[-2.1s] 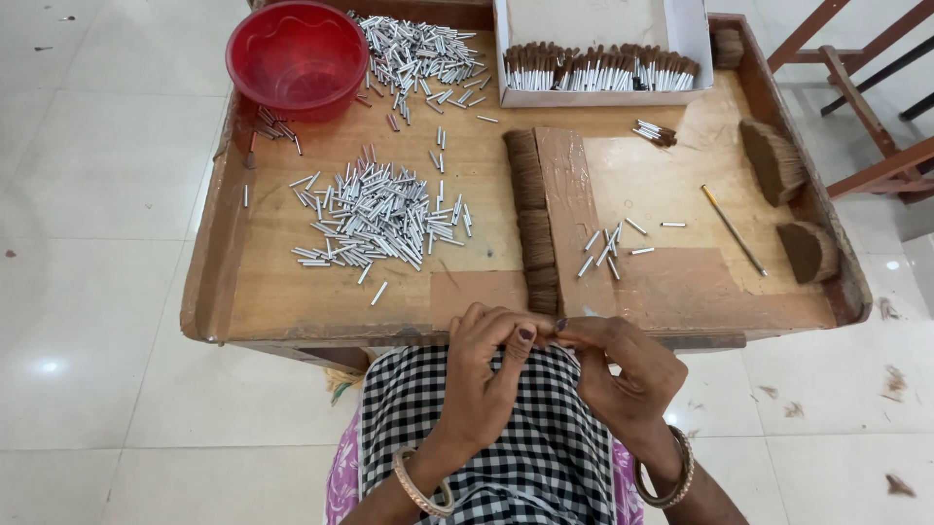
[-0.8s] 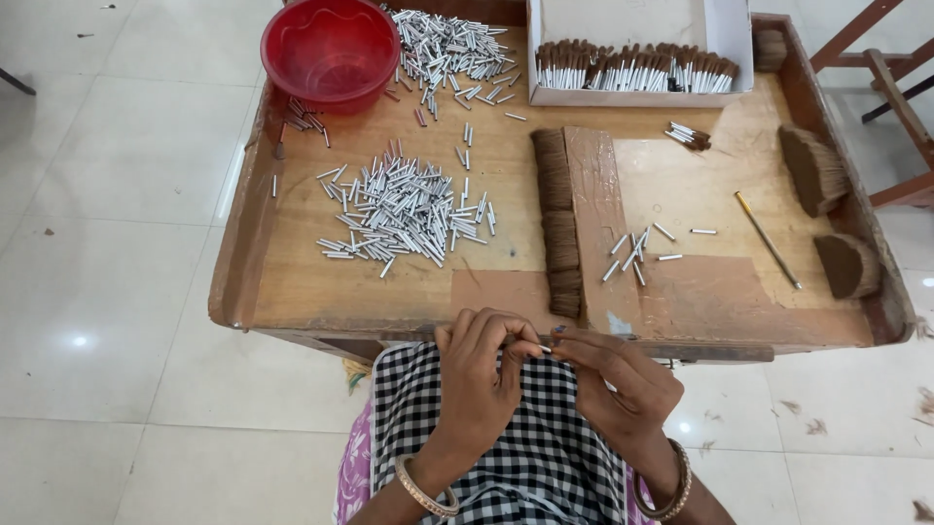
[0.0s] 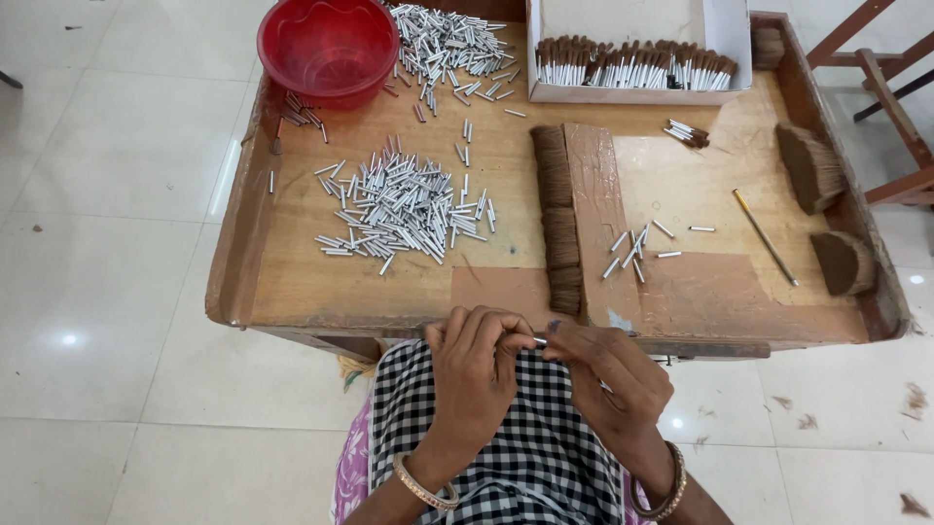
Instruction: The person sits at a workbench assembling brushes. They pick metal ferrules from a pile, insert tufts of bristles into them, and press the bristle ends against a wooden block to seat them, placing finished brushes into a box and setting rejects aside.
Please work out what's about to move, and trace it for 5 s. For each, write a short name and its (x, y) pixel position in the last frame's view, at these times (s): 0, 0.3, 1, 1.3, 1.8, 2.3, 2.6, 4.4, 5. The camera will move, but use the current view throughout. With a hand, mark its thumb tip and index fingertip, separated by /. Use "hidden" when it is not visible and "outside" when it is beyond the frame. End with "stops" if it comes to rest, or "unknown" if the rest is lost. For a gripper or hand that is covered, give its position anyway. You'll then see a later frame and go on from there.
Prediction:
silver metal ferrule: (539, 341) (561, 353) hidden hidden hidden hidden hidden hidden hidden
tuft of brown bristles: hidden hidden (566, 294) (575, 308) (571, 327) (554, 343) (534, 334) hidden (479, 304)
left hand: (524, 333)/(521, 338) (545, 344)/(538, 340) (559, 307)/(558, 283) (555, 301)/(556, 283) (562, 323)/(560, 319) (542, 339)/(536, 337) (402, 285)/(389, 276) (517, 320)/(516, 316) (468, 309)/(470, 297)
right hand: (568, 344)/(558, 318) (595, 351)/(581, 342) (575, 305)/(578, 295) (583, 311)/(587, 305) (578, 338)/(586, 307) (570, 340)/(560, 329) (553, 322)/(544, 323) (568, 359)/(565, 331) (498, 294)/(483, 294)

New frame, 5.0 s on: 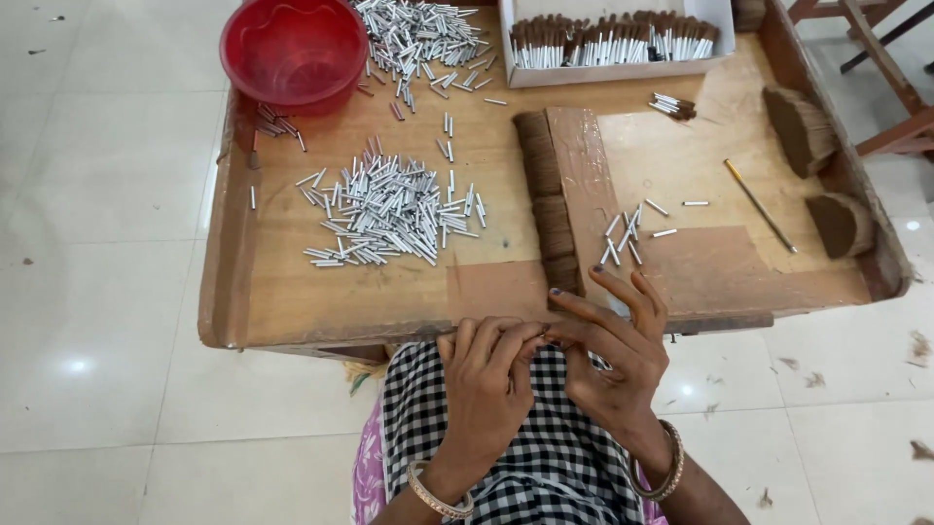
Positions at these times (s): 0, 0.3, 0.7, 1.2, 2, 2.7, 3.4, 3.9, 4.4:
silver metal ferrule: hidden (488, 319) (500, 313) (529, 331) (538, 340) (514, 330) (546, 345) (689, 324) (749, 303)
tuft of brown bristles: (547, 337) (502, 315) (513, 311) (541, 331) (550, 342) (524, 329) (559, 348) hidden hidden
left hand: (534, 341)/(538, 328) (478, 331)/(479, 318) (481, 321)/(484, 311) (511, 336)/(514, 330) (516, 345)/(520, 336) (491, 337)/(496, 326) (526, 348)/(531, 348) (594, 371)/(583, 326) (617, 383)/(592, 310)
right hand: (568, 327)/(555, 327) (543, 325)/(536, 322) (549, 322)/(542, 304) (572, 337)/(557, 309) (582, 331)/(564, 328) (589, 320)/(572, 314) (574, 349)/(564, 331) (690, 352)/(703, 339) (629, 336)/(634, 320)

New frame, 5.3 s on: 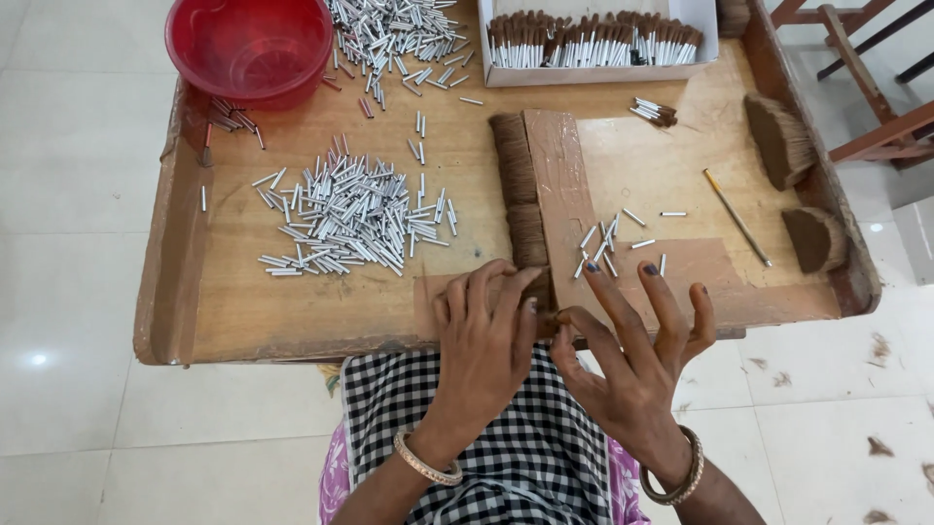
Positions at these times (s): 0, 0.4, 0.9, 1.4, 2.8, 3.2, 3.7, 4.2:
silver metal ferrule: hidden hidden hidden hidden (495, 351) (491, 355) (505, 366) (522, 365)
tuft of brown bristles: (549, 321) (546, 340) (520, 353) (495, 344) (504, 353) hidden hidden hidden
left hand: (532, 313)/(533, 287) (536, 341)/(535, 333) (513, 358)/(508, 352) (376, 277)/(381, 263) (488, 344)/(479, 348) (483, 356)/(484, 353) (491, 361)/(493, 359) (496, 361)/(504, 365)
right hand: (567, 323)/(572, 315) (554, 345)/(555, 320) (538, 348)/(523, 342) (519, 337)/(501, 336) (529, 357)/(510, 342) (511, 351)/(505, 346) (537, 362)/(519, 358) (538, 365)/(533, 360)

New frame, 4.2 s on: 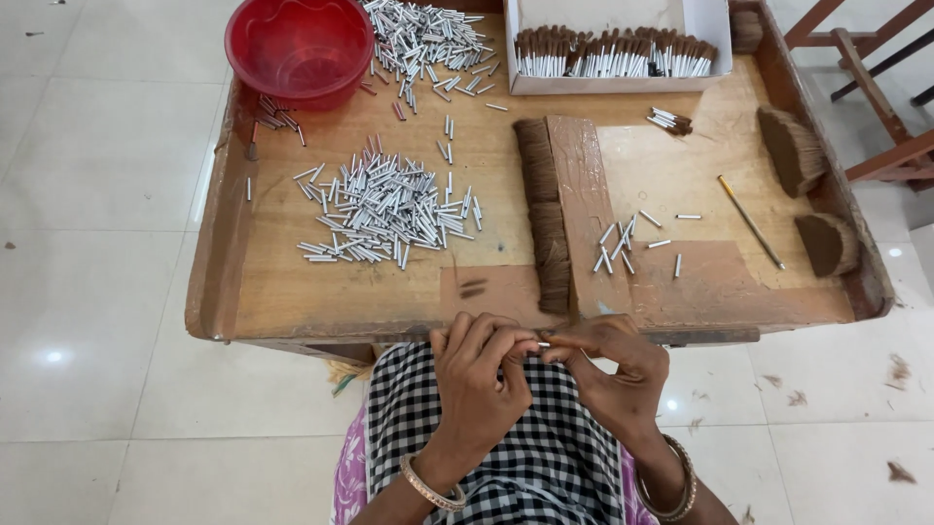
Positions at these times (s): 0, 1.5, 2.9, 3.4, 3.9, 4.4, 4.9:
tuft of brown bristles: hidden hidden (534, 322) (515, 320) (526, 320) (540, 331) (516, 333)
left hand: (518, 340)/(526, 343) (533, 262)/(536, 220) (532, 326)/(529, 324) (389, 273)/(386, 261) (507, 323)/(507, 322) (505, 324)/(509, 325) (494, 322)/(492, 316)
right hand: (558, 346)/(553, 338) (565, 279)/(564, 267) (558, 322)/(549, 311) (539, 313)/(521, 313) (540, 326)/(541, 320) (558, 330)/(551, 320) (543, 331)/(533, 306)

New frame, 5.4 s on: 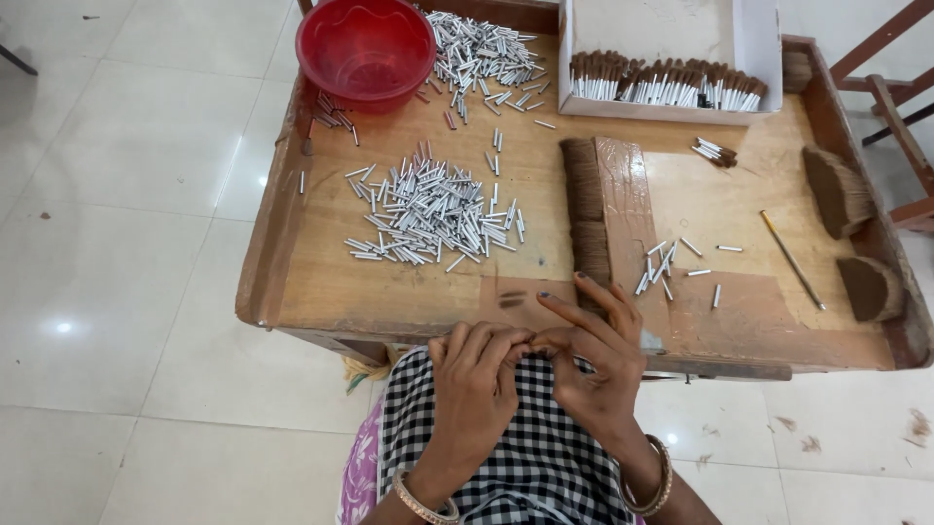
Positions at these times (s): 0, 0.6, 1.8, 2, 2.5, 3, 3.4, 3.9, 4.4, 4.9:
silver metal ferrule: (527, 346) (475, 304) (576, 373) (583, 370) (613, 341) hidden hidden hidden hidden hidden
tuft of brown bristles: (536, 347) (491, 300) hidden hidden hidden hidden hidden hidden hidden hidden
tuft of brown bristles: hidden hidden hidden hidden hidden hidden hidden hidden (586, 306) (603, 320)
left hand: (514, 347)/(525, 333) (460, 308)/(460, 302) (560, 361)/(563, 368) (564, 358)/(566, 368) (546, 357)/(549, 333) (486, 329)/(473, 274) (544, 299)/(556, 253) (558, 303)/(570, 255) (577, 320)/(582, 292) (586, 313)/(591, 290)
right hand: (559, 339)/(544, 340) (520, 315)/(502, 300) (600, 373)/(592, 367) (598, 374)/(599, 356) (630, 343)/(623, 346) (534, 303)/(528, 303) (599, 323)/(606, 315) (597, 325)/(603, 303) (593, 311)/(599, 300) (613, 327)/(620, 318)

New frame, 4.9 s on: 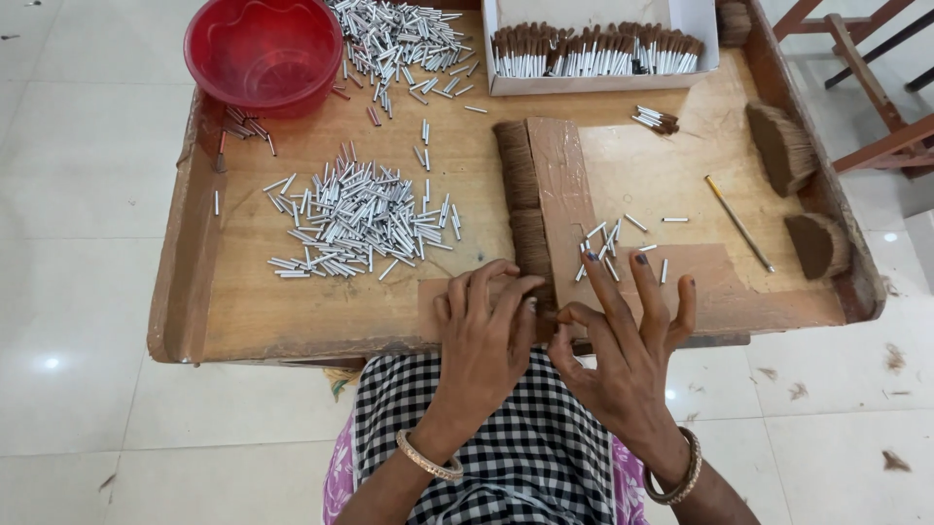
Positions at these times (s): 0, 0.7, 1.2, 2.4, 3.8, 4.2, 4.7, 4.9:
silver metal ferrule: hidden hidden hidden (496, 347) (531, 374) (587, 315) (663, 234) (663, 234)
tuft of brown bristles: (550, 316) (529, 345) (507, 345) (500, 352) hidden hidden hidden hidden
left hand: (530, 314)/(533, 288) (523, 351)/(521, 346) (399, 295)/(390, 284) (481, 344)/(478, 346) (508, 368)/(512, 375) (534, 362)/(510, 309) (526, 322)/(524, 293) (529, 315)/(524, 298)
right hand: (562, 323)/(567, 313) (570, 336)/(549, 333) (535, 338)/(511, 333) (525, 355)/(508, 340) (560, 375)/(547, 375) (586, 321)/(600, 302) (539, 313)/(543, 306) (543, 310)/(545, 304)

